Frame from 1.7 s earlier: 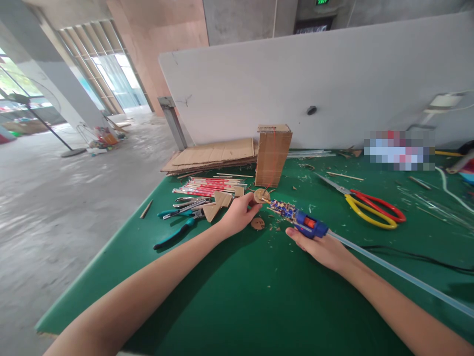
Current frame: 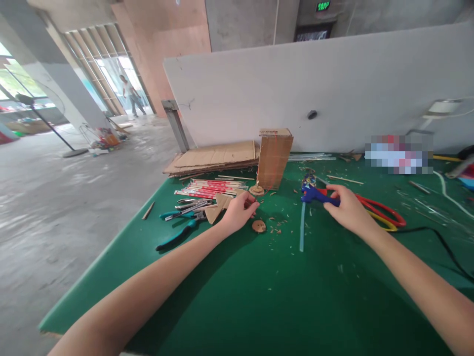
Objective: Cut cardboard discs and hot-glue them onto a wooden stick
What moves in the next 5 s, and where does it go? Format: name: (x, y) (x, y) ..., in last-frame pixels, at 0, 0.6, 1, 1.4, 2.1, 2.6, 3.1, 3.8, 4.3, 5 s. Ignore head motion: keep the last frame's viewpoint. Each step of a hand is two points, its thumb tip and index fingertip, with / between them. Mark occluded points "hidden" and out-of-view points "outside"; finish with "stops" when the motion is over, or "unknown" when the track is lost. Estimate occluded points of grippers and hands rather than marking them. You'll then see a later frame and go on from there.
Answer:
blue hot glue gun: (314, 193) (327, 180) stops
wooden stick with cardboard disc: (256, 191) (256, 190) (256, 191) (257, 192) (268, 203) (274, 205) stops
cardboard disc: (258, 226) (258, 226) (258, 226) (263, 223) (292, 192) (287, 194) (290, 195) (289, 200) (286, 199) (284, 201)
left hand: (259, 204)/(254, 205) (260, 204)/(254, 205) (259, 204)/(255, 205) (260, 205)/(256, 207) (265, 214)/(261, 216) (266, 216)/(264, 218) stops
right hand: (324, 201)/(324, 187) (299, 189)/(297, 184) (261, 235)/(260, 217) (263, 229)/(265, 221) (298, 193)/(293, 192) (292, 199)/(290, 192) (292, 204)/(290, 194) (292, 206)/(282, 195) (291, 205)/(281, 195) (291, 207)/(280, 202)

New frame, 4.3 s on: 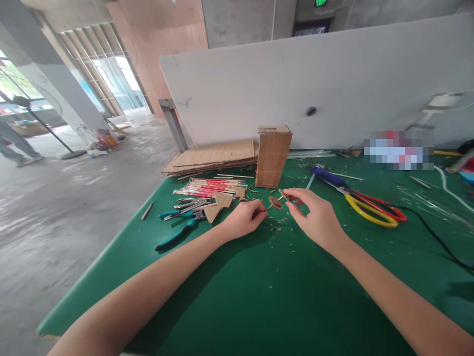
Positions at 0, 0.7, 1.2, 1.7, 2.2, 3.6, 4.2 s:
wooden stick with cardboard disc: (275, 203) (274, 204) (274, 207) (274, 206) (273, 202) (274, 219) (274, 219)
cardboard disc: (285, 196) (283, 198) (280, 203) (277, 205) (276, 200) (275, 213) (275, 212)
left hand: (266, 215)/(263, 217) (265, 215)/(262, 218) (263, 214)/(260, 217) (262, 214)/(259, 216) (266, 214)/(261, 216) (269, 218)/(272, 213) (269, 218)/(272, 214)
right hand: (290, 202)/(280, 192) (290, 204)/(279, 199) (289, 207)/(277, 203) (285, 210)/(275, 206) (281, 211)/(275, 197) (279, 218)/(274, 216) (279, 219)/(275, 216)

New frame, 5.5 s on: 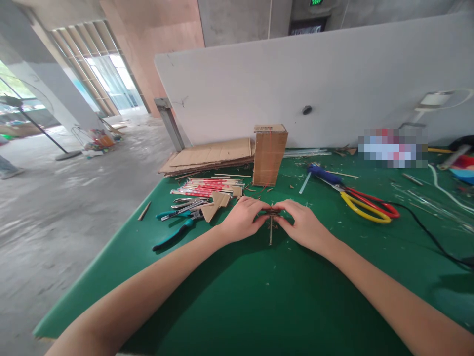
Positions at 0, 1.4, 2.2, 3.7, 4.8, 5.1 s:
blue hot glue gun: (322, 174) (322, 174) (320, 172) (290, 224) stops
wooden stick with cardboard disc: (271, 217) (284, 197) (263, 193) stops
cardboard disc: (272, 210) (288, 193) (266, 191) stops
left hand: (266, 216)/(269, 211) (280, 217)/(275, 205) (255, 200)/(255, 201) (252, 202)/(253, 202) (253, 198)/(251, 205) (254, 197)/(250, 206)
right hand: (276, 216)/(272, 211) (291, 199)/(293, 196) (322, 178)/(327, 176) (292, 229)/(289, 221) (293, 229)/(292, 224) (293, 230)/(294, 225)

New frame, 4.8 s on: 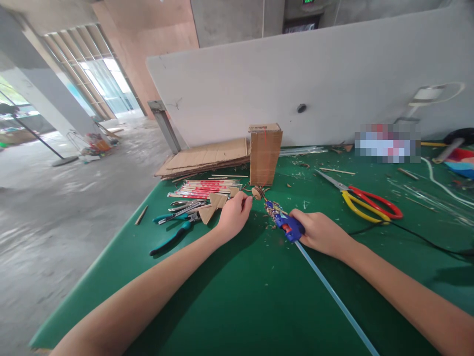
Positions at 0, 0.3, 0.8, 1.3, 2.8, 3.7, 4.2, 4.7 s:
blue hot glue gun: (287, 222) (287, 223) (288, 223) (289, 222) (290, 228) (291, 229) (290, 226) (299, 204)
right hand: (291, 229)/(290, 223) (291, 229)/(292, 224) (293, 229)/(292, 225) (292, 228)/(293, 225) (293, 232)/(296, 229) (293, 232)/(296, 229) (300, 228)/(299, 225) (310, 204)/(305, 190)

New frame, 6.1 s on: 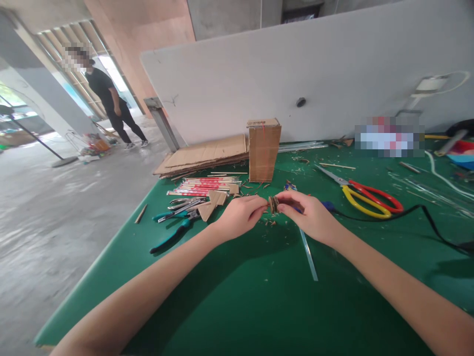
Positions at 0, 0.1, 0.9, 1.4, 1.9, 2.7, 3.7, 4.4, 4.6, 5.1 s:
wooden stick with cardboard disc: (271, 206) (271, 206) (271, 205) (271, 205) (271, 205) (270, 209) (269, 215) (272, 211) (272, 208) (274, 215)
cardboard disc: (275, 205) (275, 205) (274, 204) (275, 204) (274, 205) (273, 209) (274, 214) (277, 210) (275, 207) (278, 215)
left hand: (263, 207)/(267, 213) (264, 208)/(266, 214) (272, 215)/(272, 202) (271, 211)/(272, 204) (271, 214)/(270, 207) (271, 220)/(270, 203) (268, 202)/(270, 221) (270, 220)/(276, 202) (270, 220)/(271, 201) (271, 222)/(280, 205)
right hand: (278, 206)/(272, 201) (278, 206)/(272, 202) (278, 209)/(270, 199) (280, 214)/(270, 198) (277, 212)/(267, 199) (274, 209)/(264, 203) (281, 215)/(272, 205) (286, 210)/(279, 196) (287, 210)/(279, 196) (285, 209)/(281, 208)

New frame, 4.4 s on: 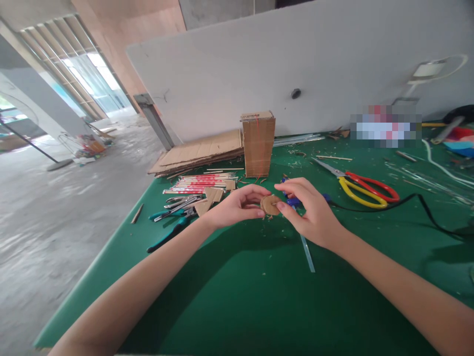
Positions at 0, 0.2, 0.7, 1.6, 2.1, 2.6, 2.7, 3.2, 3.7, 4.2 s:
cardboard disc: (271, 205) (270, 202) (272, 209) (264, 200) (269, 191) (269, 194) (269, 195) (269, 197) stops
left hand: (264, 215)/(270, 196) (264, 214)/(265, 195) (265, 216)/(274, 199) (262, 211)/(262, 193) (261, 198)/(266, 184) (261, 193)/(267, 199) (262, 192)/(268, 200) (264, 191)/(269, 199) (267, 193)/(264, 195) (265, 207)/(273, 192)
right hand: (280, 204)/(273, 190) (281, 203)/(273, 190) (279, 203)/(275, 202) (276, 207)/(272, 195) (275, 208)/(270, 188) (274, 203)/(270, 195) (274, 204)/(270, 197) (275, 206)/(269, 197) (274, 208)/(266, 191) (274, 211)/(268, 194)

